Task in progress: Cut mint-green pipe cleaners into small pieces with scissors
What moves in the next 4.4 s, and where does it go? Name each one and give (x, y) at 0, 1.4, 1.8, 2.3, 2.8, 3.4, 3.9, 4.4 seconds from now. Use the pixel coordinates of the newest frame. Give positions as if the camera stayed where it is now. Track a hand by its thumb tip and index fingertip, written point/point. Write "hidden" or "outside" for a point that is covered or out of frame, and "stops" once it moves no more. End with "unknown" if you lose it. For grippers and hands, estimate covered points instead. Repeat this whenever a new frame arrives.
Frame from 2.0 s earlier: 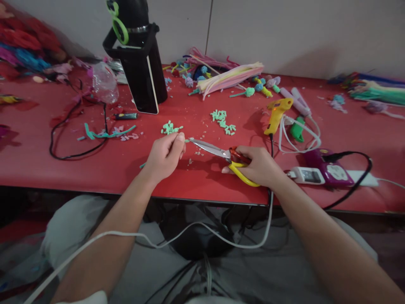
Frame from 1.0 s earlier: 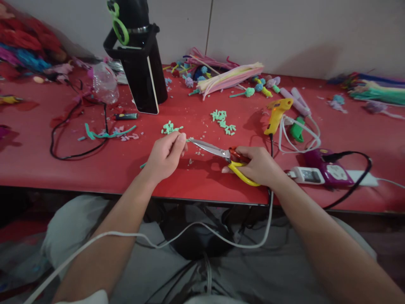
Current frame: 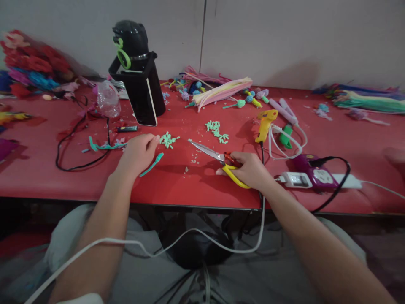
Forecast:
yellow and red handled scissors: (222, 159) (271, 137) (273, 138) (273, 139) (267, 138) (280, 129) (270, 140) (254, 148)
small mint-green pipe cleaner piece: hidden hidden hidden hidden (231, 139) (234, 134) (229, 160) (218, 166)
left hand: (119, 132)/(115, 143) (178, 131)/(178, 133) (178, 127)/(178, 130) (178, 129)/(180, 125) (177, 129)/(183, 128) (183, 120)/(179, 125) (177, 149)/(170, 153) (167, 155)/(162, 156)
right hand: (174, 165)/(196, 163) (196, 135)/(227, 142) (199, 136)/(230, 144) (197, 136)/(222, 143) (195, 134)/(214, 141) (198, 127)/(204, 133) (177, 149)/(191, 148) (172, 159)/(188, 154)

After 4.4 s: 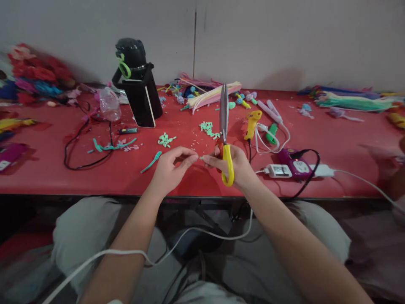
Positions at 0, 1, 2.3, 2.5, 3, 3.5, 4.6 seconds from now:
yellow and red handled scissors: (225, 140) (222, 143) (215, 157) (212, 156) (207, 157) stops
small mint-green pipe cleaner piece: (199, 157) (199, 159) (176, 144) stops
left hand: (158, 149)/(154, 151) (159, 153)/(159, 154) (137, 138)/(135, 146) (138, 138)/(136, 147) (142, 139)/(140, 149) stops
right hand: (161, 151)/(176, 149) (162, 152)/(175, 151) (172, 164)/(193, 160) stops

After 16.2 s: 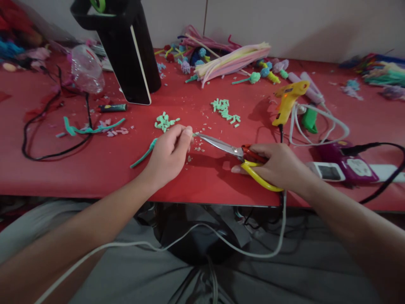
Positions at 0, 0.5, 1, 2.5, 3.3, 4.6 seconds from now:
left hand: (155, 120)/(146, 142) (155, 119)/(147, 141) (155, 121)/(147, 139) (148, 121)/(144, 143) stops

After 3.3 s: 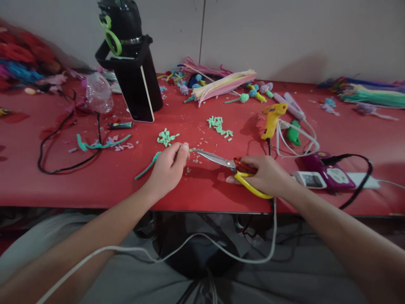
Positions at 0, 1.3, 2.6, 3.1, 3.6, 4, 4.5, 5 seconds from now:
yellow and red handled scissors: (233, 165) (232, 166) (232, 165) (232, 162) (246, 155) (254, 167) (255, 173) (256, 171)
small mint-green pipe cleaner piece: (190, 150) (190, 151) (191, 150) (191, 149) (167, 134) hidden hidden hidden
left hand: (146, 138)/(142, 156) (147, 138)/(142, 157) (148, 140)/(142, 156) (145, 137)/(142, 153) (117, 125)/(109, 141) (141, 128)/(142, 132) (187, 129)/(186, 130) (186, 116)/(184, 120)
right hand: (184, 174)/(211, 169) (184, 174)/(211, 170) (183, 172)/(211, 170) (183, 170)/(208, 169) (187, 161)/(213, 163) (201, 167)/(216, 167) (197, 174)/(213, 168) (199, 169)/(215, 161)

